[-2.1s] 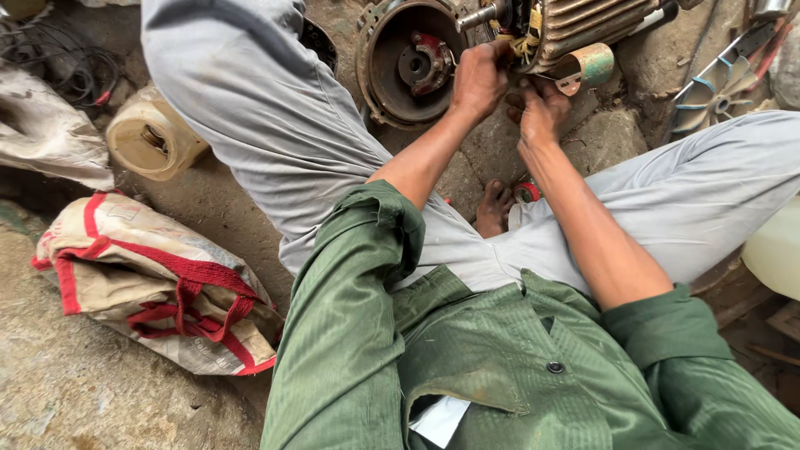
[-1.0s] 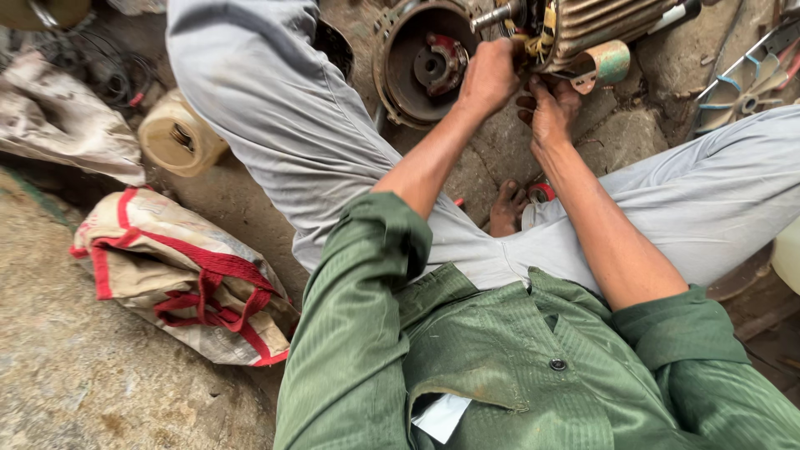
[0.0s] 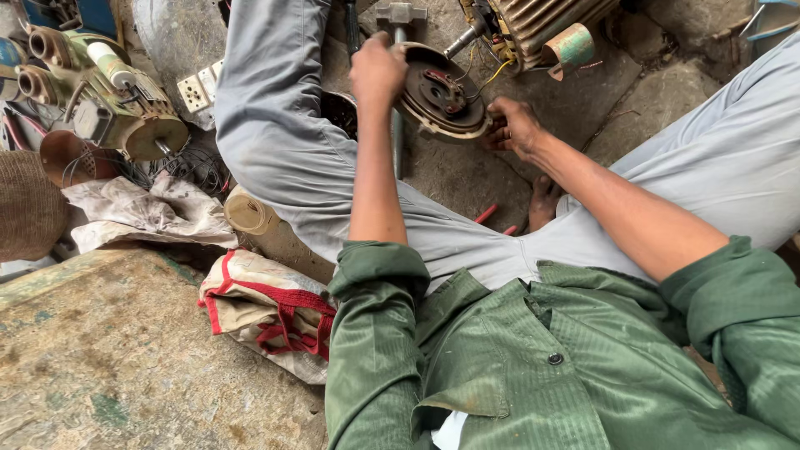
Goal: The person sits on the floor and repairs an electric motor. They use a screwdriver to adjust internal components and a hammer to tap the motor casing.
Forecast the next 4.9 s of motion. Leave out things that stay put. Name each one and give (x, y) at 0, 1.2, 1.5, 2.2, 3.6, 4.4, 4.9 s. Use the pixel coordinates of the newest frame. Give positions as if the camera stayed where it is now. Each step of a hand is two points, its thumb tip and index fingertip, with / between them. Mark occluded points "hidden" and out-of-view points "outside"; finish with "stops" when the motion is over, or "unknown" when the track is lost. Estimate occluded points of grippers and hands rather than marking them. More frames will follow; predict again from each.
round metal motor end cover: (440, 94) (456, 63) (455, 68) (444, 61) (440, 74) stops
left hand: (399, 49)/(382, 34) (450, 25)/outside (446, 32)/outside (437, 27)/outside (493, 80)/(495, 94) (489, 69)/(483, 75) (490, 81)/(479, 81)
right hand: (495, 104)/(490, 117) (486, 119)/(493, 109) (484, 121)/(481, 117) (496, 116)/(498, 112) (502, 138)/(516, 128) (501, 128)/(506, 123) (505, 134)/(509, 123)

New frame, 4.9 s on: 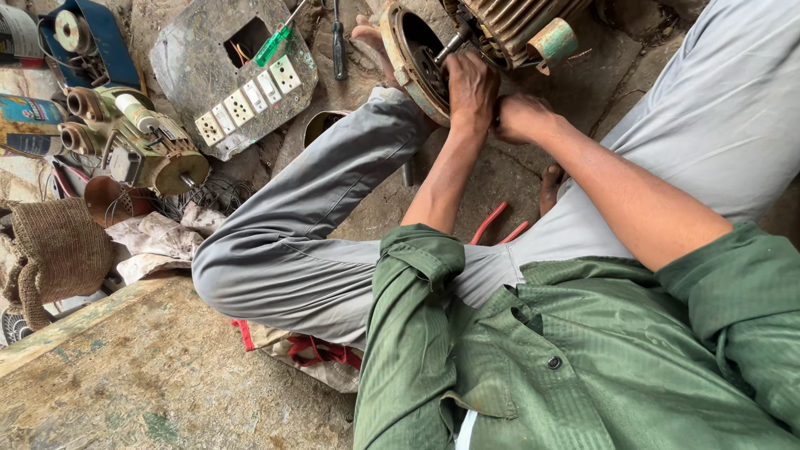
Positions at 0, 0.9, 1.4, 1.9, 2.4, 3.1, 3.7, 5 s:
yellow motor lead wires: hidden (497, 66) (488, 47) (494, 42) (482, 42) (500, 34) (498, 39) (474, 59)
left hand: (475, 76)/(464, 78) (476, 69)/(486, 43) (476, 69)/(479, 35) (480, 70)/(484, 41) (467, 54)/(465, 43) (489, 54)/(488, 33) (490, 61)/(484, 30) (465, 67)/(461, 60)
right hand: (499, 127)/(503, 114) (504, 115)/(507, 109) (515, 95)/(525, 77) (515, 70)/(514, 75) (519, 54)/(519, 60) (516, 58)/(521, 55) (537, 61)/(543, 53) (511, 60)/(508, 63)

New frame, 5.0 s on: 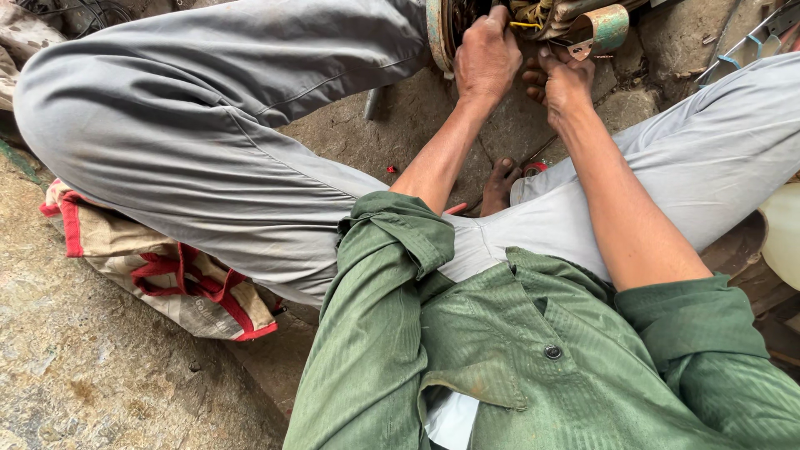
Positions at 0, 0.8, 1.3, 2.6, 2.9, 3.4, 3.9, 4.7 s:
round metal motor end cover: (445, 32) (445, 32) (445, 32) (452, 32) (458, 16) (460, 10) (456, 14) (441, 13)
left hand: (508, 28)/(506, 18) (503, 38)/(521, 8) (510, 42)/(527, 16) outside outside outside outside outside/(449, 2)
right hand: (540, 50)/(534, 51) (541, 46)/(536, 47) (539, 53)/(537, 51) (521, 57)/(521, 65) (513, 60)/(517, 66) (509, 67)/(520, 66) (485, 76)/(496, 66) (496, 76)/(507, 75)

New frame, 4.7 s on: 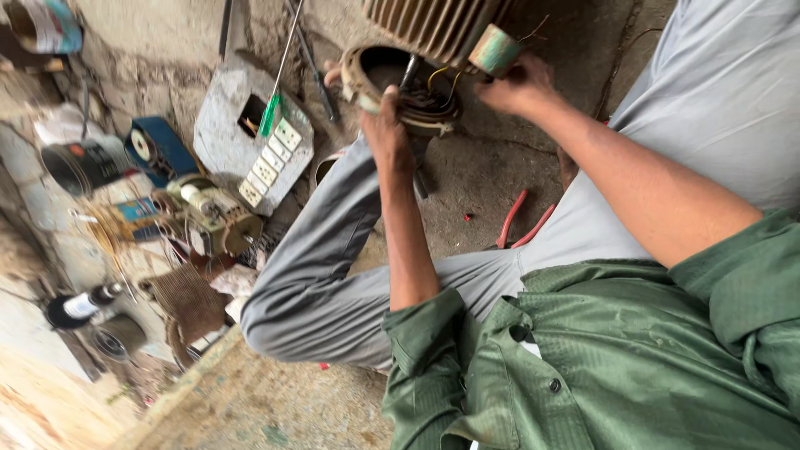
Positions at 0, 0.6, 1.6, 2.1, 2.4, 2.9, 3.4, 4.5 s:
round metal motor end cover: (400, 87) (400, 69) (396, 92) (396, 97) (379, 101) (382, 103) (374, 100) (351, 48)
hammer with steel pipe handle: (420, 183) (420, 183) (420, 183) (420, 183) (420, 183) (420, 183) (420, 183) (349, 78)
left hand: (390, 85)/(390, 90) (384, 67)/(361, 56) (362, 74)/(362, 58) (364, 78)/(350, 59) (359, 88)/(331, 65) (360, 90)/(335, 64) (365, 78)/(322, 60) (371, 118)/(347, 102)
right hand: (480, 79)/(497, 57) (483, 78)/(497, 66) (467, 62)/(472, 62) (466, 58)/(476, 62) (472, 56)/(488, 48) (460, 61)/(467, 65) (506, 52)/(511, 54) (350, 3)/outside

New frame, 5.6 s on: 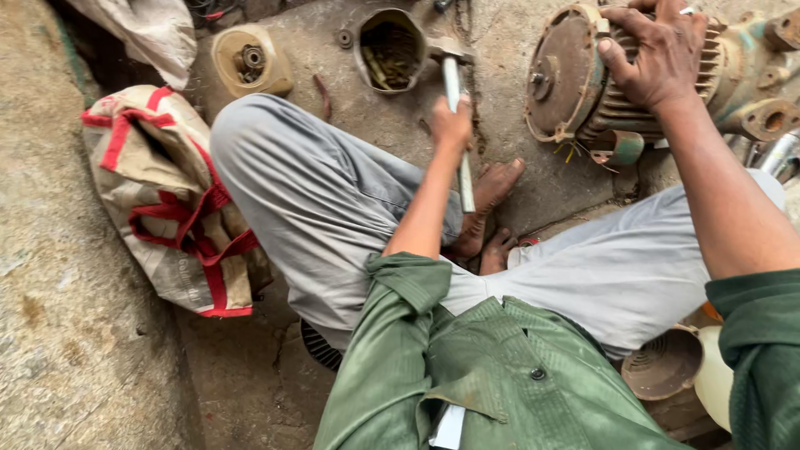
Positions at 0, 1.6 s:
hammer with steel pipe handle: (455, 112) (475, 110)
left hand: (463, 97)/(460, 107) (499, 115)/(488, 112)
right hand: (601, 51)/(608, 22) (614, 36)/(621, 23)

